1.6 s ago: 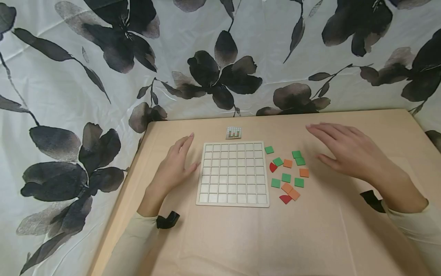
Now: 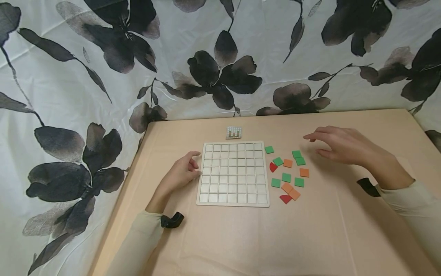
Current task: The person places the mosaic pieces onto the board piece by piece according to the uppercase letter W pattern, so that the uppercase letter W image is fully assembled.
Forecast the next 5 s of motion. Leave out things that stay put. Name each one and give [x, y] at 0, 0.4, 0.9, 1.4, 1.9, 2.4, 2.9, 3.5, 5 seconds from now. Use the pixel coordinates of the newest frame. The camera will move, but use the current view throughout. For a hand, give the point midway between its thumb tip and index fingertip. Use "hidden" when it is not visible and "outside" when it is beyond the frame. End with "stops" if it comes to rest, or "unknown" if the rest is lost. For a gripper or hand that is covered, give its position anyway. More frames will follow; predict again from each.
right hand: [313, 146] [311, 148] [309, 150] [307, 153] [302, 153] [298, 156] [300, 156] [303, 157] [296, 154]

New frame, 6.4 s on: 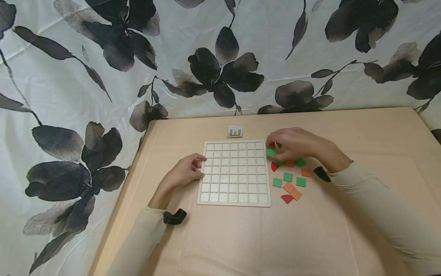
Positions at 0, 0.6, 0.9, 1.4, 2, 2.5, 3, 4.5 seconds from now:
green square mosaic tile: [271, 153] [262, 155] [257, 157] [253, 160] stops
right hand: [271, 154] [261, 156] [257, 158] [252, 160] [250, 161] [250, 161] [251, 161] [272, 161]

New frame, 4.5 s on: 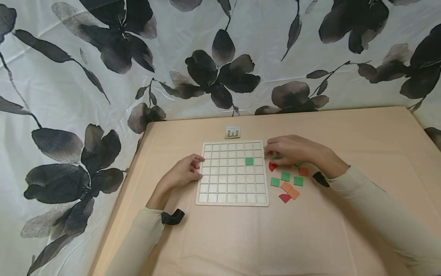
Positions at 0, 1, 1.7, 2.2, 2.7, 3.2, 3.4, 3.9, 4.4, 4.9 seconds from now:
orange square mosaic tile: [286, 163] [286, 163] [286, 163] [287, 163] [286, 162] [286, 161] [287, 160] [285, 157] [276, 157] [268, 158]
right hand: [269, 161] [284, 163] [289, 163] [288, 164] [288, 164] [288, 162] [288, 161] [285, 159] [278, 159] [269, 160]

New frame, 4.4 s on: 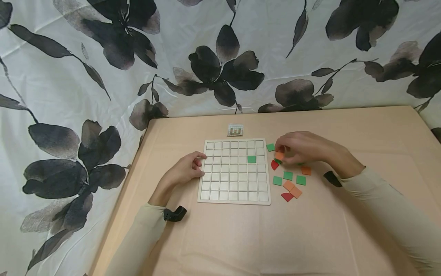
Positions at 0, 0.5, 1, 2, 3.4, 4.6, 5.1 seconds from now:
orange square mosaic tile: [279, 156] [271, 157] [264, 159] [255, 164] [252, 167] stops
right hand: [281, 158] [272, 159] [264, 160] [254, 164] [252, 167] [258, 167] [268, 160]

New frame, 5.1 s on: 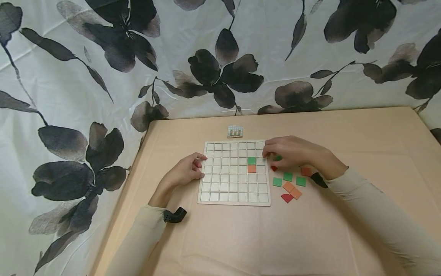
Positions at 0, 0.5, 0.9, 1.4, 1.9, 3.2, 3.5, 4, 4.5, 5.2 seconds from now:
green square mosaic tile: [278, 158] [278, 158] [278, 160] [280, 161] [281, 161] [281, 159] [279, 158] [277, 158] [273, 159] [268, 161]
right hand: [268, 161] [275, 162] [277, 163] [279, 164] [281, 163] [282, 162] [280, 161] [277, 160] [273, 160] [268, 164]

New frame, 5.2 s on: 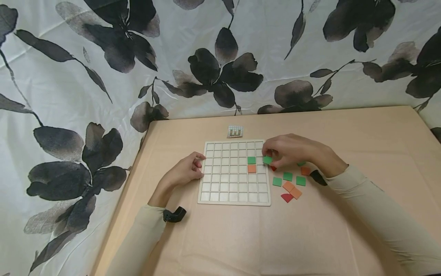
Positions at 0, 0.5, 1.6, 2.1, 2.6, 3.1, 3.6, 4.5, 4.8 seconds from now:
green square mosaic tile: [267, 160] [264, 162] [257, 170] [255, 173] [253, 176] stops
right hand: [268, 163] [265, 164] [257, 170] [254, 174] [254, 177] [253, 177] [261, 173] [275, 168] [274, 167]

